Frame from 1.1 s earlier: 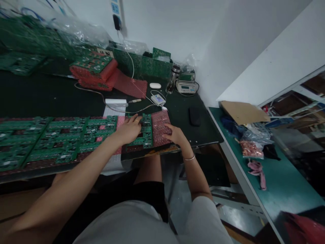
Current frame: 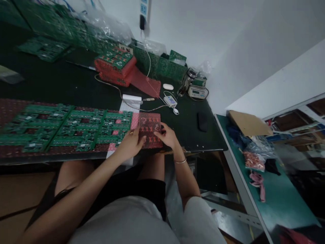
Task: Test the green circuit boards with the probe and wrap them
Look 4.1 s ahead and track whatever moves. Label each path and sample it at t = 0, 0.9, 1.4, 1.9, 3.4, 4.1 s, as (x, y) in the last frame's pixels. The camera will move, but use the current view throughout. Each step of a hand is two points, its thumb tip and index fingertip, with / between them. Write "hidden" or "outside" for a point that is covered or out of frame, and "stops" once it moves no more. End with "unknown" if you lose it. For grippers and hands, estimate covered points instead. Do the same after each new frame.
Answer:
long red bubble wrap strip: (150, 130) (132, 126) (119, 129) (132, 126) (118, 126) (105, 122)
green circuit board panel: (79, 129) (79, 129) (79, 129) (105, 127) hidden hidden
green circuit board panel: (37, 127) (37, 127) (37, 127) (37, 127) (85, 128) (87, 128)
left hand: (143, 136)/(141, 126) (118, 128)/(121, 120) (107, 144)/(113, 137) (112, 139)/(120, 130) (89, 143)/(90, 129) (74, 144)/(83, 134)
right hand: (155, 132)/(160, 122) (118, 128)/(124, 122) (125, 130)/(134, 119) (135, 125)/(133, 118) (121, 125)/(121, 117) (99, 121)/(102, 119)

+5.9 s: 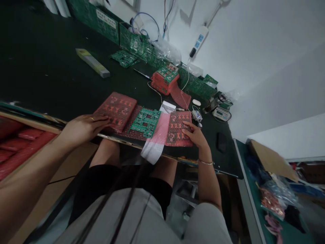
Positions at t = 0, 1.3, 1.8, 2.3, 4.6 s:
long red bubble wrap strip: (161, 129) (154, 134) (152, 134) (153, 134) (150, 137)
green circuit board panel: (146, 123) (146, 123) (146, 123) (146, 123) (173, 136)
green circuit board panel: hidden hidden (75, 97) (82, 93) (106, 109)
left hand: (104, 123)/(109, 122) (70, 110)/(66, 107) unknown
right hand: (181, 130)/(181, 123) (213, 152)/(213, 148) (213, 151)/(213, 151) (208, 144)/(208, 144) (169, 128)/(172, 123)

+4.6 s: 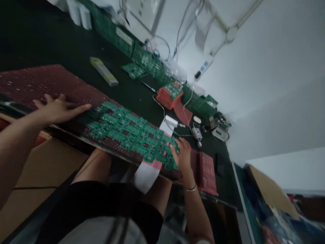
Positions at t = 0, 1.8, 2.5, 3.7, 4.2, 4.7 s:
long red bubble wrap strip: (147, 152) (158, 147) stops
green circuit board panel: (173, 154) (183, 158) stops
white probe cable: (169, 125) (168, 125) (178, 117) (225, 150) (224, 168) (212, 156)
left hand: (91, 102)/(76, 106) (148, 163)/(158, 140) (161, 97)/(156, 97) (205, 149)/(206, 154) (198, 171)/(196, 161) (180, 176)/(186, 165)
right hand: (171, 145)/(173, 140) (187, 136)/(187, 134) (204, 131)/(200, 129) unknown

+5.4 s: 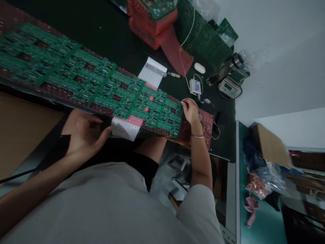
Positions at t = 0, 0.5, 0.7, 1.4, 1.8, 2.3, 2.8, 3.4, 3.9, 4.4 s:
white probe cable: (198, 110) (198, 111) (199, 112) (199, 113) (198, 115) (198, 115) (198, 116) (196, 132) stops
left hand: (110, 126)/(102, 123) (120, 127)/(116, 126) (129, 127)/(132, 128) (129, 122)/(130, 123) (166, 107)/(166, 109) (176, 107)/(176, 109) (175, 113)/(176, 112) (169, 111)/(174, 106) (133, 124)/(137, 122) (135, 127)/(136, 129)
right hand: (182, 100)/(181, 103) (182, 100)/(181, 104) (182, 100)/(181, 103) (181, 100)/(180, 102) (179, 100)/(178, 102) (180, 100)/(178, 100) (179, 99)/(178, 100) (177, 120)/(175, 121) stops

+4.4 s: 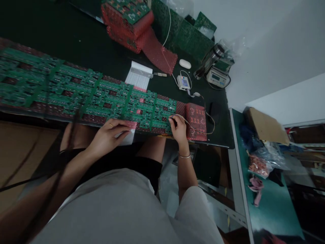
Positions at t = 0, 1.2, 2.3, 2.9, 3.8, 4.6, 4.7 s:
white probe cable: (189, 124) (192, 125) (190, 118) (184, 111) (182, 109) (188, 108) (189, 108)
left hand: (129, 130)/(131, 132) (153, 127)/(154, 130) (167, 138)/(169, 131) (125, 127)/(130, 124) (130, 129)/(132, 132) (158, 106)/(158, 109) (158, 106)/(159, 109)
right hand: (170, 118)/(168, 120) (174, 117)/(173, 120) (168, 115)/(165, 115) (161, 114)/(157, 113) (161, 114)/(160, 115) (167, 112)/(165, 112) (167, 112)/(165, 112)

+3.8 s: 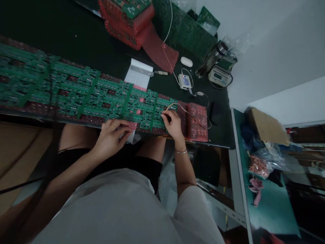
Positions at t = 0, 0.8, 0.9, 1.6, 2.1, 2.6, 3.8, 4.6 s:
white probe cable: (184, 110) (190, 108) (190, 108) (191, 107) (177, 104) (175, 101) (174, 103) (173, 104)
left hand: (130, 130)/(131, 133) (158, 105)/(159, 109) (159, 106)/(159, 109) (160, 116)/(162, 111) (130, 134)/(136, 125) unknown
right hand: (162, 114)/(161, 115) (168, 112)/(166, 112) (168, 112)/(166, 113) (170, 110)/(168, 110) (148, 85)/(150, 90) (147, 87)/(149, 90) (148, 87)/(149, 90) (151, 85)/(151, 89)

